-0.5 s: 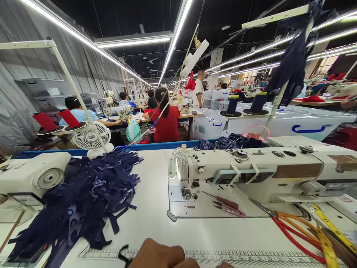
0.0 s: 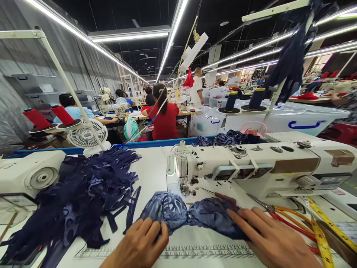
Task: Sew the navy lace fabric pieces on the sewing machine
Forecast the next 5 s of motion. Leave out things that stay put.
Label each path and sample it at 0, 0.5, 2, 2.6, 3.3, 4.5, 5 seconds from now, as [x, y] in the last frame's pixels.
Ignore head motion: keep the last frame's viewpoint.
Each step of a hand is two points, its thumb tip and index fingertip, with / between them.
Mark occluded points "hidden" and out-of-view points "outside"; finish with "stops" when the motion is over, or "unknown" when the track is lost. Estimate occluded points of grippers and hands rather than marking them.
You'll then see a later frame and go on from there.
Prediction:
left hand: [160, 234]/[167, 226] [193, 262]/[188, 224] [185, 219]/[188, 221] [180, 216]/[188, 213] [176, 215]/[183, 211] [192, 229]/[194, 225] unknown
right hand: [247, 230]/[228, 216] [202, 238]/[193, 225] [194, 212]/[189, 217] [196, 210]/[184, 209] [199, 211]/[186, 212] [183, 205]/[186, 204] [184, 205]/[187, 204]

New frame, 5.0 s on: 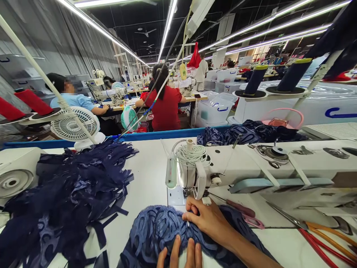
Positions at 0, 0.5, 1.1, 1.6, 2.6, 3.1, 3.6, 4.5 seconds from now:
right hand: [186, 214]/[191, 214] [198, 213]/[193, 214] [201, 238]/[193, 214] [201, 237]/[191, 219] [198, 241]/[186, 234] [203, 248]/[186, 238] [206, 228]/[191, 223] [205, 220]/[184, 211]

